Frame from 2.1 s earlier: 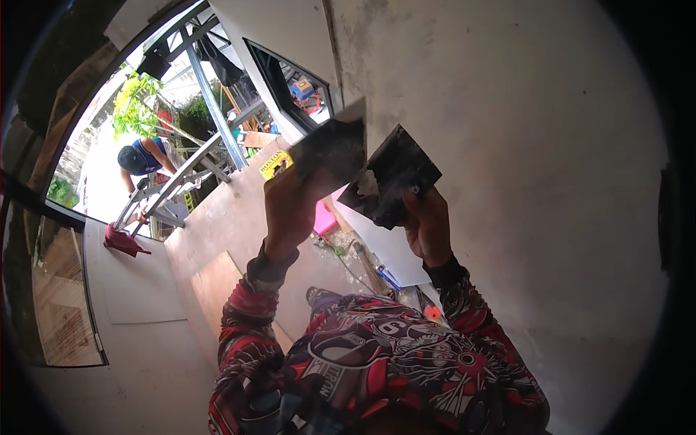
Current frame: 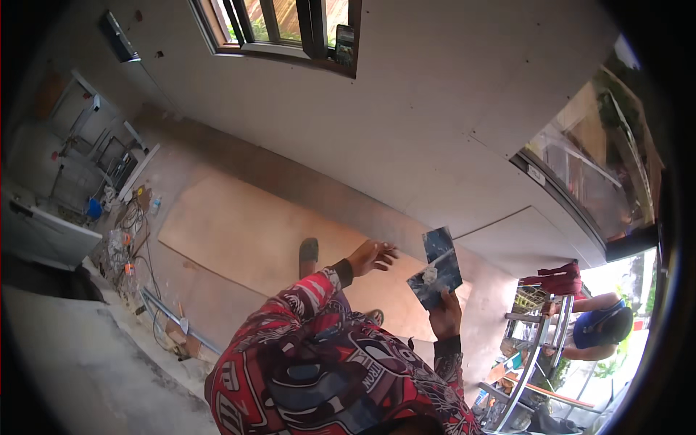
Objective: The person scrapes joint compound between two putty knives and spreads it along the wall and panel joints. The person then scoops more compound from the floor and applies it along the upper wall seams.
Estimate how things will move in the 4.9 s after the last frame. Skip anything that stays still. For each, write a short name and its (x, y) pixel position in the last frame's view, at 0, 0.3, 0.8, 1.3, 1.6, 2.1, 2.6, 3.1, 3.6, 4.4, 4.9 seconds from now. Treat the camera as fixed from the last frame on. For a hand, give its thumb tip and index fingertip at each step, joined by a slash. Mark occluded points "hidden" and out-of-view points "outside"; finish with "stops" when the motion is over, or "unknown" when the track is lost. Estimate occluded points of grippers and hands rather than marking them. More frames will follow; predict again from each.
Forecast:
dark metal putty knife: (439, 247) (432, 209) (420, 185) (417, 188) (414, 188) (414, 191) (402, 192) (409, 253) (399, 311) (394, 309) (389, 355)
dark metal putty knife with a lump of compound: (434, 281) (421, 240) (407, 218) (399, 219) (396, 219) (395, 220) (378, 222) (369, 281) (355, 359) (380, 383) (381, 400)
left hand: (391, 248)/(396, 254) (338, 225)/(336, 222) (322, 169)/(328, 163) (341, 106)/(347, 98) (345, 86)/(353, 76) (354, 77)/(360, 69) (364, 191)/(369, 199) (393, 259)/(391, 269) (391, 314)/(390, 315) (380, 305)/(382, 303) (378, 335)/(388, 342)
right hand: (448, 291)/(440, 277) (429, 253)/(427, 240) (412, 226)/(412, 216) (404, 228)/(406, 219) (400, 226)/(403, 219) (398, 230)/(402, 220) (386, 230)/(389, 222) (372, 295)/(380, 283) (353, 375)/(363, 365) (372, 397)/(383, 390) (365, 406)/(375, 404)

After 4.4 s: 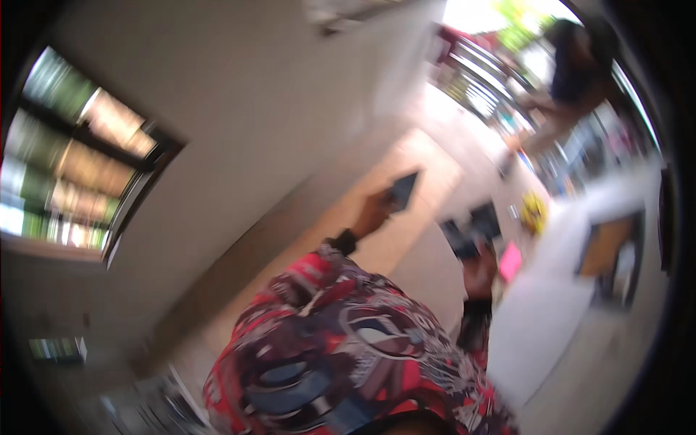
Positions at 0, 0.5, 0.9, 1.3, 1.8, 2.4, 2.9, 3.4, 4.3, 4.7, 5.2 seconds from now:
dark metal putty knife: (403, 191) (444, 204) (508, 256) (526, 285) (593, 292) hidden hidden hidden hidden hidden hidden
dark metal putty knife with a lump of compound: (470, 229) (487, 230) (527, 275) (545, 311) (535, 369) (549, 369) (545, 365) stops
left hand: (395, 203)/(394, 201) (420, 206)/(431, 200) (479, 248)/(503, 250) (510, 275)/(530, 286) (592, 284)/(594, 291) unknown
right hand: (481, 241)/(479, 230) (488, 246)/(489, 236) (520, 286)/(520, 279) (538, 318)/(537, 312) (529, 378)/(534, 375) (542, 379)/(547, 375) (538, 375)/(541, 369) stops

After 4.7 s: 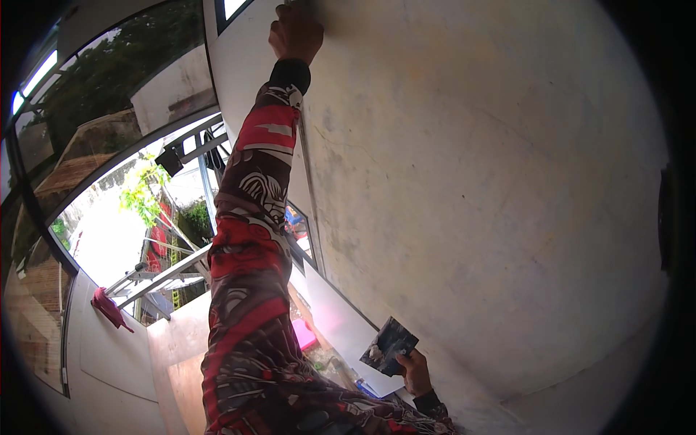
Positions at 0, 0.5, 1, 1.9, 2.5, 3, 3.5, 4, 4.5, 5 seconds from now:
dark metal putty knife: (304, 7) (274, 8) (295, 4) hidden hidden (281, 21) (304, 22) (267, 70) outside (347, 69)
left hand: (306, 15)/(297, 11) (278, 15)/(273, 16) outside/(283, 2) (303, 15)/(301, 12) (290, 3)/(285, 5) (287, 31)/(281, 30) (303, 35)/(299, 31) (268, 93)/(273, 88) outside (323, 83)/(332, 61)

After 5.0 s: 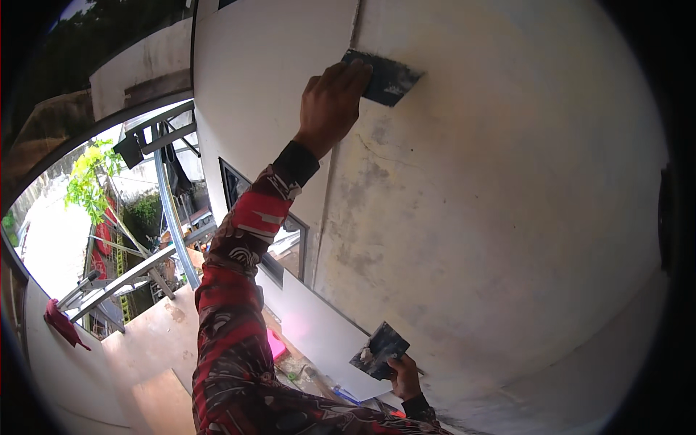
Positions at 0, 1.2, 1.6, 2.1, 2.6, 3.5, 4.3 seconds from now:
dark metal putty knife: (382, 78) outside (359, 11) (359, 122) (327, 258) (339, 350) (341, 364)
left hand: (351, 87)/(369, 67) outside (342, 13)/(356, 1) (328, 133)/(346, 114) (316, 276)/(319, 262) (333, 364)/(341, 355) (338, 379)/(340, 371)

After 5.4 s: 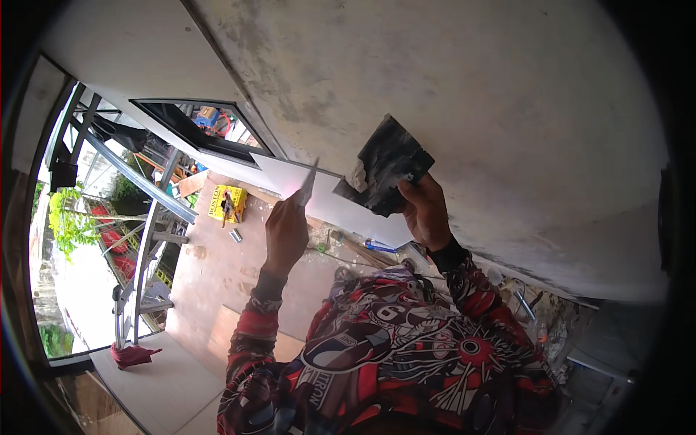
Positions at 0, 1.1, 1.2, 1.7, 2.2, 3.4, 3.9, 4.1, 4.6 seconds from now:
dark metal putty knife: (308, 183) (277, 206) (252, 208) (258, 216) (301, 210) outside outside outside outside
dark metal putty knife with a lump of compound: (386, 165) (305, 182) (309, 174) (311, 168) (323, 166) (384, 173) (396, 174) stops
left hand: (302, 214)/(307, 197) (261, 232)/(266, 214) (252, 229)/(254, 216) (252, 239)/(248, 214) (290, 245)/(297, 217) (144, 13)/(126, 1) outside outside outside
right hand: (403, 179)/(391, 167) (326, 191)/(317, 178) (329, 182)/(320, 169) (328, 177)/(318, 166) (339, 175)/(328, 166) (411, 176)/(395, 163) (422, 179)/(406, 163) stops

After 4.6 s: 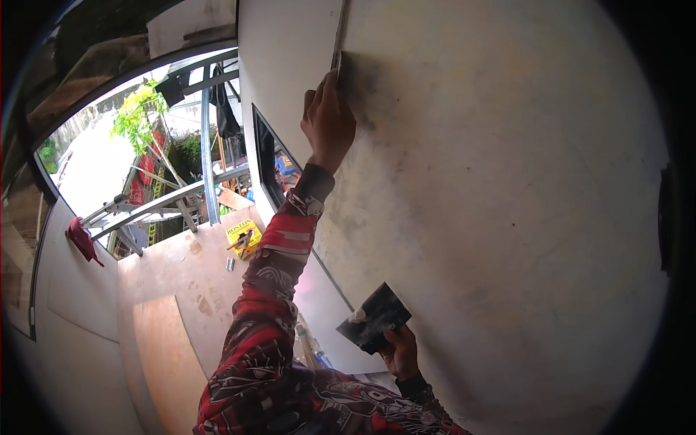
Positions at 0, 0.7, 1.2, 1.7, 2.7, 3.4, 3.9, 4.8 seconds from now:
dark metal putty knife: (338, 72) (347, 46) (371, 57) (354, 32) (349, 6) (384, 19) outside (386, 113)
left hand: (340, 95)/(338, 73) (347, 73)/(346, 47) (359, 83)/(362, 60) (356, 57)/(353, 37) (350, 30)/(346, 11) (378, 43)/(379, 24) outside (361, 121)/(374, 103)

